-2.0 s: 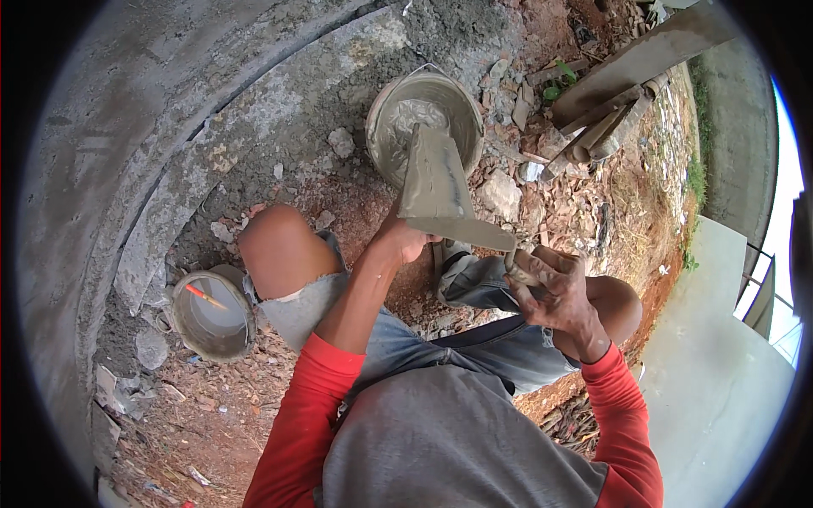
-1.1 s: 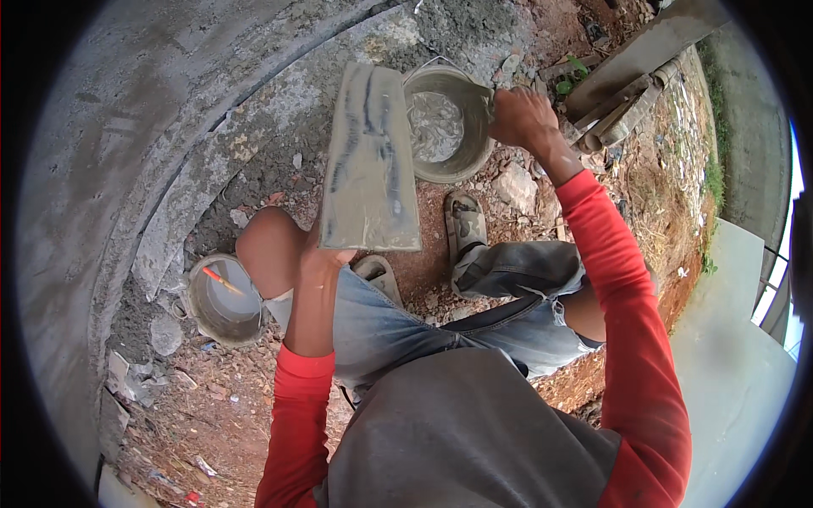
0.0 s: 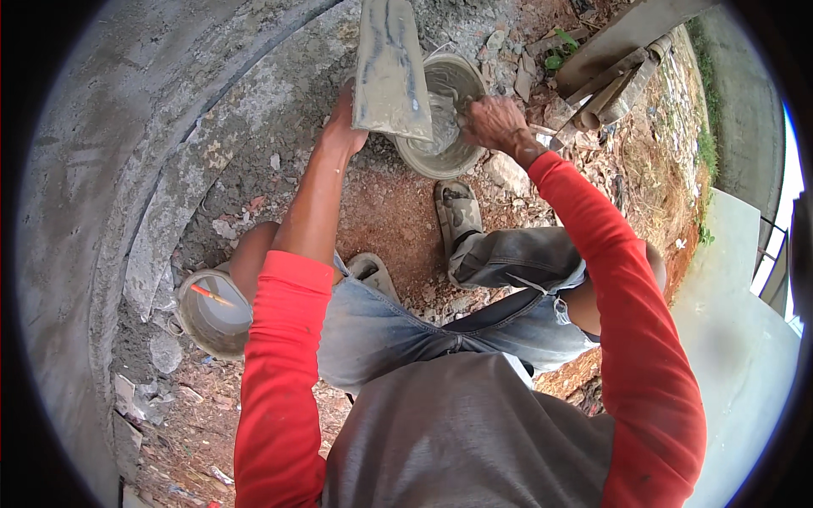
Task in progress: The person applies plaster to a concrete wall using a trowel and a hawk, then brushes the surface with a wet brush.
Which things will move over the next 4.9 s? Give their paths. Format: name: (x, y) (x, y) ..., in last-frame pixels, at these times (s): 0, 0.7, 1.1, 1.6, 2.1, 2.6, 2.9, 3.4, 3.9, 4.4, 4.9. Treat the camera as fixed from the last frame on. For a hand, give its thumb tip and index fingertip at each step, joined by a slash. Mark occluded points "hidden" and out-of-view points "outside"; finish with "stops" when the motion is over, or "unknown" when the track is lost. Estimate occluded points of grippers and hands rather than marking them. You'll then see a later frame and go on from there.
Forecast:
rectangular steel plastering float: (390, 66) (369, 67) (386, 69) (363, 71) (343, 122) (434, 129) (432, 135) (400, 124) (398, 62) hidden hidden
pointed trowel with wooden handle: (450, 109) (439, 127) (449, 142) (455, 163) (462, 143) (475, 126) (489, 114) (461, 135) hidden hidden hidden
left hand: (376, 71)/(387, 67) (374, 81)/(379, 74) (388, 81)/(390, 70) (368, 92)/(366, 80) (316, 140)/(338, 130) (432, 138)/(453, 136) (435, 139)/(453, 129) (384, 135)/(403, 118) (359, 74)/(372, 48) unknown
right hand: (468, 117)/(477, 109) (469, 144)/(475, 135) (458, 140)/(476, 146) (459, 156)/(453, 162) (497, 154)/(482, 175) (476, 181)/(482, 193) (480, 177)/(486, 189) (471, 155)/(475, 161) (452, 55)/(406, 35) unknown

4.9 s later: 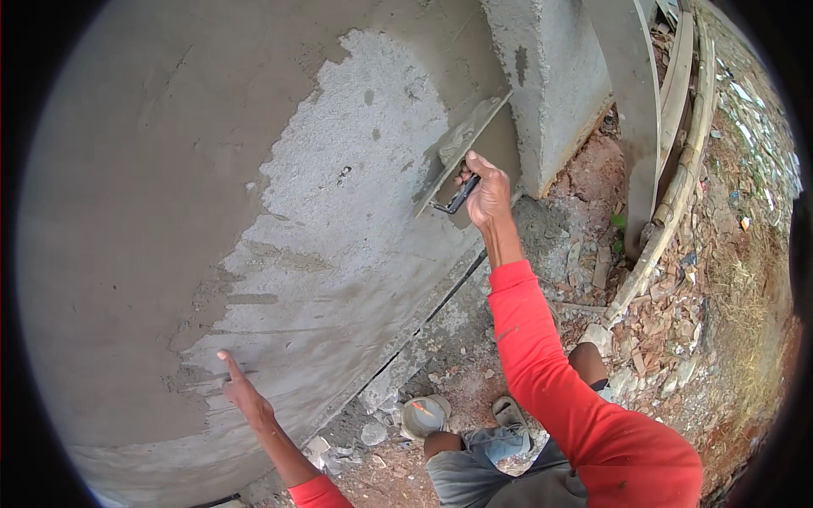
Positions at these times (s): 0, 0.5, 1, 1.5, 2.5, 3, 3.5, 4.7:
rectangular steel plastering float: (461, 155) (352, 26) (457, 148) (420, 81) (361, 128) (467, 209) (375, 125) (403, 75)
left hand: (222, 353)/(234, 368) (240, 342)/(244, 362) (284, 380)/(271, 387) (354, 465)/(349, 465) (339, 472)/(338, 470) (314, 413)/(322, 411) (323, 465)/(325, 466) (325, 425)/(332, 426)
right hand: (473, 151)/(466, 148) (343, 22)/(353, 33) (481, 136)/(468, 152) (439, 77)/(439, 97) (383, 131)/(376, 156) (471, 198)/(451, 199) (436, 138)/(428, 161) (441, 75)/(448, 100)

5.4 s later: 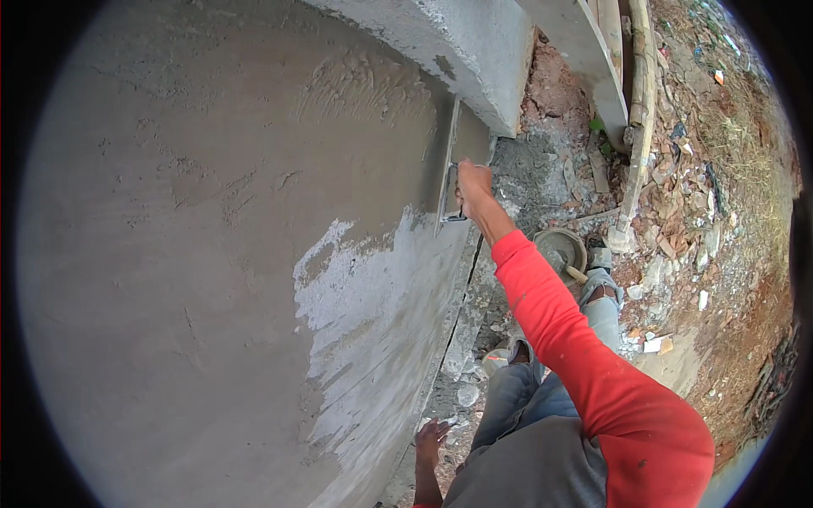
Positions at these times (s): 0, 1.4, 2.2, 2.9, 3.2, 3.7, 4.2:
rectangular steel plastering float: (448, 165) (150, 105) (179, 183) (259, 96) (141, 107) hidden (165, 40)
left hand: (434, 422)/(438, 416) (456, 374)/(458, 371) (459, 395)/(464, 393) (479, 378)/(481, 376) (474, 364)/(480, 363) (458, 356)/(462, 351) (483, 409)/(484, 407)
right hand: (459, 154)/(459, 170) (161, 65)/(173, 86) (206, 133)/(246, 151) (279, 56)/(278, 77) (141, 61)/(139, 78) unknown

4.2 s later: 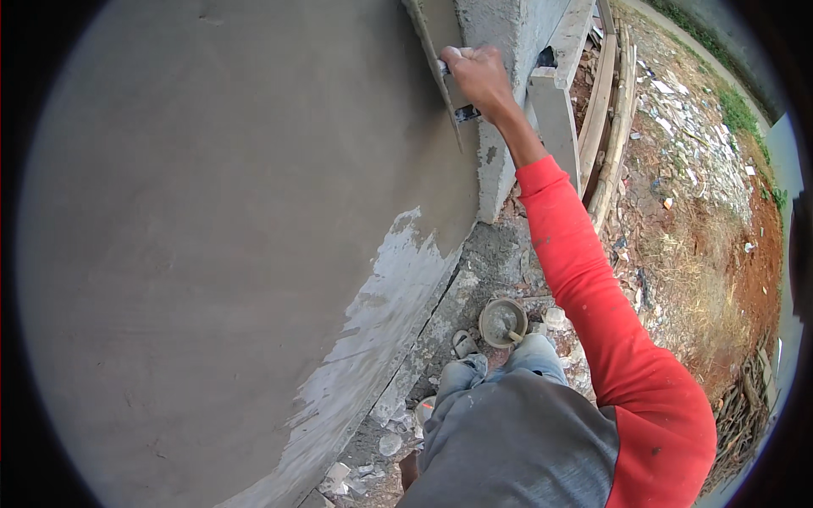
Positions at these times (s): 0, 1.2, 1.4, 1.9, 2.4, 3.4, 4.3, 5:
rectangular steel plastering float: (434, 61) (367, 221) (427, 243) (378, 160) (437, 231) (414, 250) (453, 249) (457, 214)
left hand: (423, 440)/(423, 439) (364, 430)/(368, 429) (373, 418)/(376, 417) (385, 443)/(384, 442) (375, 439)/(375, 438) (371, 419)/(374, 420) (392, 464)/(393, 470) (401, 449)/(402, 454)
right hand: (447, 54)/(457, 79) (399, 228)/(408, 242) (433, 234)/(432, 253) (401, 156)/(412, 184) (443, 226)/(440, 243) (416, 250)/(420, 270) (456, 242)/(457, 252) (459, 213)/(458, 224)

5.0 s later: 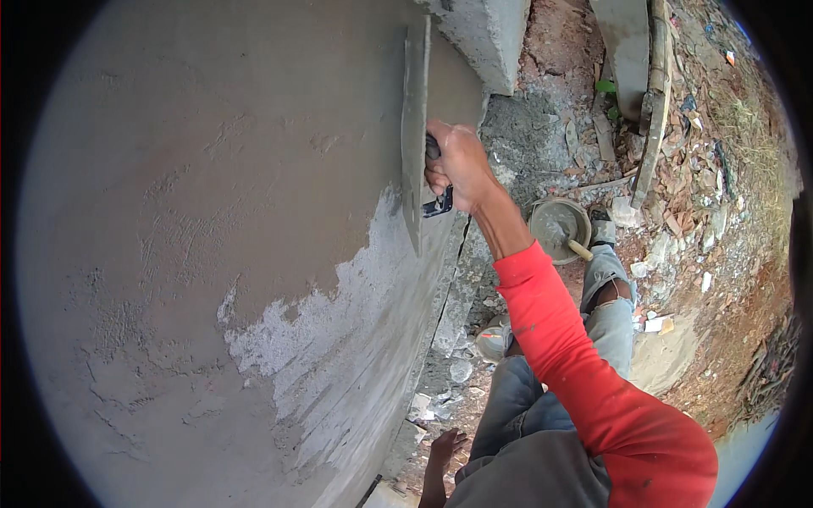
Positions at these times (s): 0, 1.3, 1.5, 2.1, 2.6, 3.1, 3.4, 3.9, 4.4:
rectangular steel plastering float: (417, 131) (449, 130) (445, 125) (368, 107) (393, 118) (266, 119) (81, 285) (540, 247) (585, 285)
left hand: (454, 427)/(458, 425) (459, 413)/(459, 407) (467, 415)/(468, 413) (454, 398)/(458, 395) (440, 406)/(443, 398) (443, 399)/(447, 392) (442, 395)/(448, 390) (483, 368)/(481, 363) (599, 384)/(598, 386)
right hand: (420, 125)/(425, 151) (459, 122)/(457, 135) (453, 117)/(457, 131) (388, 92)/(390, 130) (403, 114)/(400, 149) (292, 96)/(309, 157) (101, 276)/(152, 298) (542, 242)/(553, 227) (596, 294)/(605, 270)

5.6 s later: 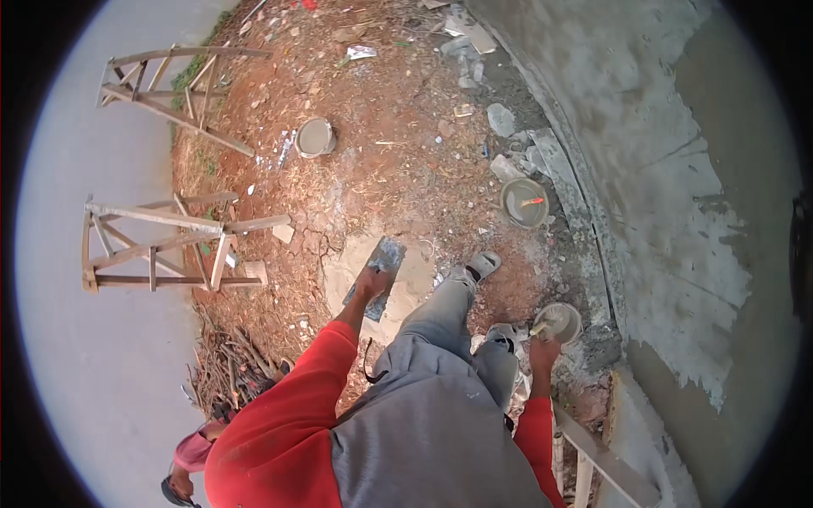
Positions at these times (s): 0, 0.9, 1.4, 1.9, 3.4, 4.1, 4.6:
rectangular steel plastering float: (377, 274) hidden hidden hidden (372, 312) (383, 269) (374, 300)
paintbrush with orange and yellow handle: (530, 202) (530, 202) (504, 192) (624, 282) hidden (730, 161) hidden
left hand: (382, 271)/(376, 275) (422, 292)/(415, 292) (431, 291)/(424, 290) (421, 306)/(416, 302) (379, 318)/(377, 321) (389, 266)/(387, 273) (381, 297)/(374, 302)
right hand: (532, 332)/(535, 334) (508, 232)/(507, 233) (503, 188)/(505, 190) (611, 260)/(610, 259) unknown

